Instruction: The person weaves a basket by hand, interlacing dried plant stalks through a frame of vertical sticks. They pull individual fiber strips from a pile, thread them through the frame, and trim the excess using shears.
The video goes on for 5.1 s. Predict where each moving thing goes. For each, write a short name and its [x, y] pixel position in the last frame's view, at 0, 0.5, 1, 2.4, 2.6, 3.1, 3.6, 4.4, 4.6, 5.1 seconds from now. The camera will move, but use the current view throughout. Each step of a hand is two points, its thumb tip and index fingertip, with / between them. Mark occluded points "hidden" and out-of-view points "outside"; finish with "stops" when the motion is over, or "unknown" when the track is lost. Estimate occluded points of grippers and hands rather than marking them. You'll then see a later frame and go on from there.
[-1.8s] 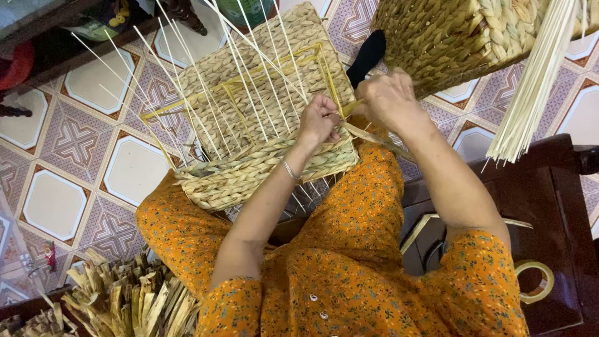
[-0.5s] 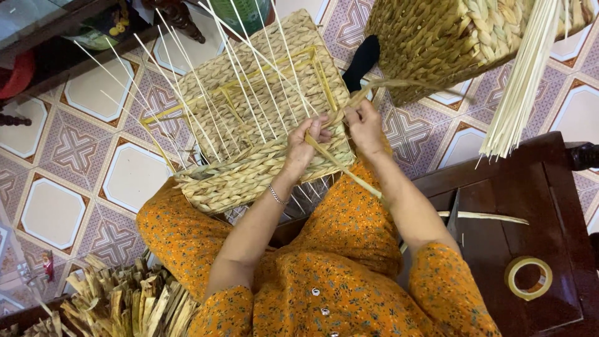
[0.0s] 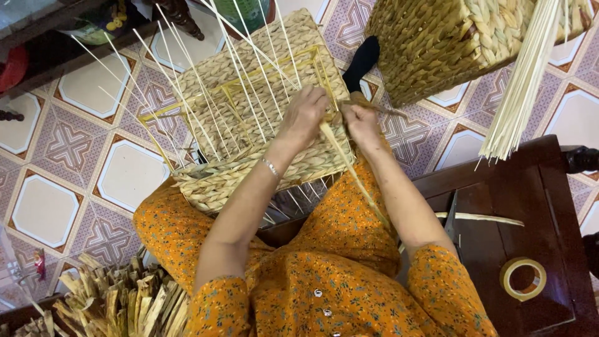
dried fiber strip: [348, 167] [349, 168] [347, 166] [341, 154] [348, 151] [281, 143] [304, 133] [280, 120] [240, 94] [248, 148]
left hand: [326, 111]/[328, 102] [325, 120]/[334, 114] [329, 110]/[331, 106] [314, 119]/[317, 119] [320, 114]/[320, 118] [312, 135]/[295, 106] [288, 139]/[289, 141] [262, 125]/[274, 110] [295, 121]/[304, 111] [279, 121]/[297, 120]
right hand: [344, 109]/[338, 117] [338, 107]/[331, 113] [348, 109]/[342, 114] [334, 111]/[331, 109] [335, 109]/[331, 106] [325, 113]/[323, 114] [331, 106]/[330, 109] [320, 120]/[316, 116] [323, 118]/[320, 120] [317, 113]/[315, 113]

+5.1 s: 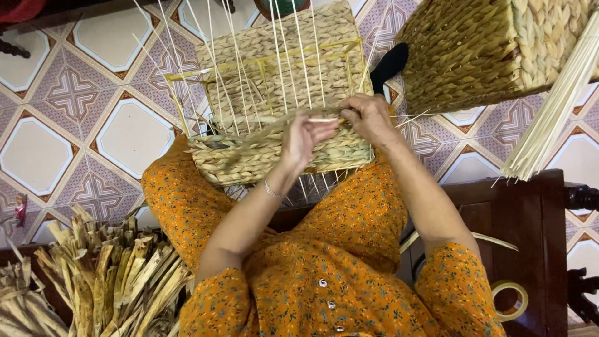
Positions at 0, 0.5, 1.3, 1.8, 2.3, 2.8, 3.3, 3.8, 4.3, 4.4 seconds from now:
partly woven basket with yellow frame and sticks: [275, 123] [274, 122] [276, 123] [273, 123] [274, 124] [281, 122] [288, 126] [292, 125] [291, 124] [288, 120]
dried fiber strip: [267, 133] [245, 113] [242, 132] [293, 73] [276, 104] [294, 148] [307, 145] [313, 142] stops
long dried fiber strip: hidden hidden hidden hidden hidden hidden hidden [88, 327] [78, 317] [87, 306]
left hand: [304, 111]/[321, 114] [302, 122]/[301, 105] [283, 131]/[287, 134] [319, 112]/[316, 99] [302, 123]/[317, 126] [277, 134]/[278, 136] [162, 178]/[160, 172] [92, 294]/[87, 291] [78, 261]/[79, 257] [89, 248]/[89, 241]
right hand: [342, 111]/[341, 110] [344, 119]/[338, 117] [329, 116]/[323, 109] [337, 117]/[335, 121] [327, 113]/[323, 112] [328, 106]/[331, 108] [330, 114]/[331, 114] [340, 112]/[338, 110] stops

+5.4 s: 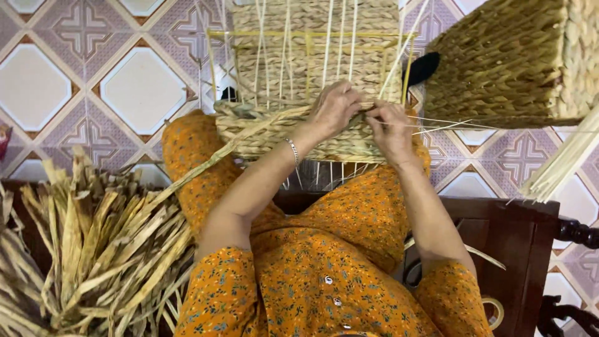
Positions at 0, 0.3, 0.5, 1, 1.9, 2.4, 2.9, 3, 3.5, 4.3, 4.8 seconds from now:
long dried fiber strip: [234, 143] [236, 142] [232, 141] [222, 146] [227, 180] [217, 187] [235, 122] [240, 116] [260, 104] [212, 130] [231, 113]
left hand: [359, 107]/[356, 105] [357, 109]/[359, 107] [347, 119]/[349, 108] [294, 87]/[303, 88] [337, 113]/[342, 119] [285, 131]/[291, 122] [287, 87]/[295, 79] [302, 92]/[310, 85] [327, 88]/[332, 88] [288, 121]/[282, 127] [301, 131]/[299, 131]
right hand: [367, 117]/[370, 114] [366, 110]/[368, 108] [364, 102]/[370, 101] [357, 109]/[349, 104] [349, 106]/[348, 103] [348, 103]/[353, 106] [345, 121]/[339, 111] [345, 112]/[342, 113] [348, 105]/[345, 110] [343, 99]/[344, 106] [330, 113]/[327, 100]

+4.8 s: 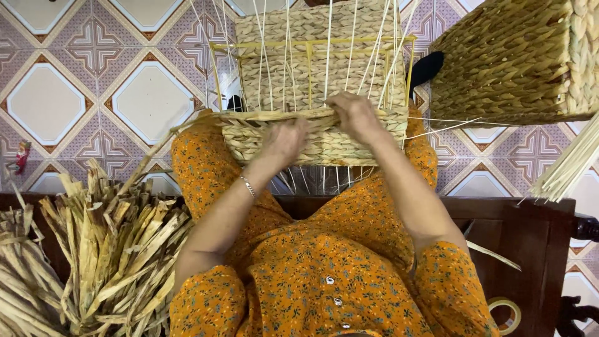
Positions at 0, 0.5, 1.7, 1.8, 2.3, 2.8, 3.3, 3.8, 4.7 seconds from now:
partly woven basket with yellow frame and sticks: [313, 109] [313, 108] [315, 107] [316, 108] [314, 105] [319, 108] [320, 107] [319, 106] [329, 106]
long dried fiber strip: [234, 116] [228, 115] [219, 129] [219, 128] [215, 109] [233, 56] [266, 43] [319, 54] [325, 67]
left hand: [303, 131]/[301, 131] [306, 115]/[316, 112] [285, 115]/[290, 117] [286, 115]/[286, 119] [259, 107]/[259, 109] [304, 101]/[314, 96] [311, 93]/[308, 87] [296, 104]/[295, 103] [250, 119]/[253, 135]
right hand: [332, 112]/[328, 100] [335, 107]/[333, 111] [330, 103]/[332, 109] [331, 101]/[332, 101] [316, 110]/[313, 101] [333, 96]/[332, 85] [316, 110]/[315, 108] [318, 103]/[318, 95] [324, 99]/[326, 92]

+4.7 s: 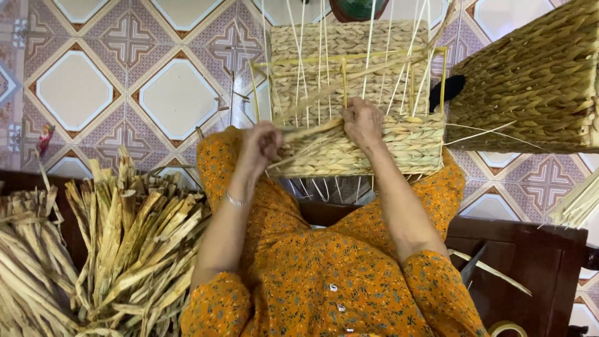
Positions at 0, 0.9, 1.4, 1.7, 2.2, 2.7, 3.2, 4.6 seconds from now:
long dried fiber strip: [351, 80] [317, 114] [271, 132] [248, 139] [233, 136] [231, 140] [227, 158] [280, 89]
left hand: [273, 124]/[274, 140] [273, 149]/[275, 153] [237, 129]/[235, 135] [199, 131]/[221, 134] [313, 153]/[306, 147] [313, 122]/[324, 118] [318, 114]/[328, 118] [308, 115]/[314, 110]
right hand: [345, 110]/[348, 103] [351, 115]/[353, 95] [345, 107]/[353, 93] [347, 110]/[360, 79] [342, 110]/[335, 107] [341, 115]/[340, 118] [336, 111]/[332, 109] [332, 118]/[330, 120]

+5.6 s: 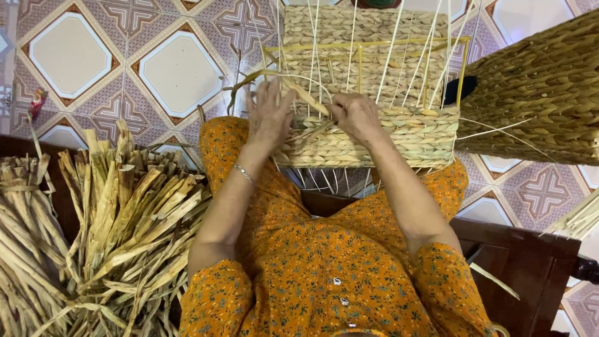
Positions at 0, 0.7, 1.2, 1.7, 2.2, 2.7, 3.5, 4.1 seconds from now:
long dried fiber strip: [285, 82] [297, 118] [298, 119] [270, 103] [262, 100] [265, 113] [301, 145] [311, 134]
left hand: [293, 110]/[297, 88] [291, 127]/[293, 119] [284, 125]/[283, 117] [247, 103]/[219, 110] [303, 136]/[308, 130] [291, 79]/[299, 84] [305, 118]/[300, 96] [274, 132]/[270, 112]
right hand: [331, 108]/[334, 116] [337, 102]/[337, 105] [354, 80]/[351, 80] [337, 100]/[339, 103] [335, 102]/[330, 101] [332, 109]/[329, 107] [326, 113]/[324, 114] [333, 102]/[330, 100]

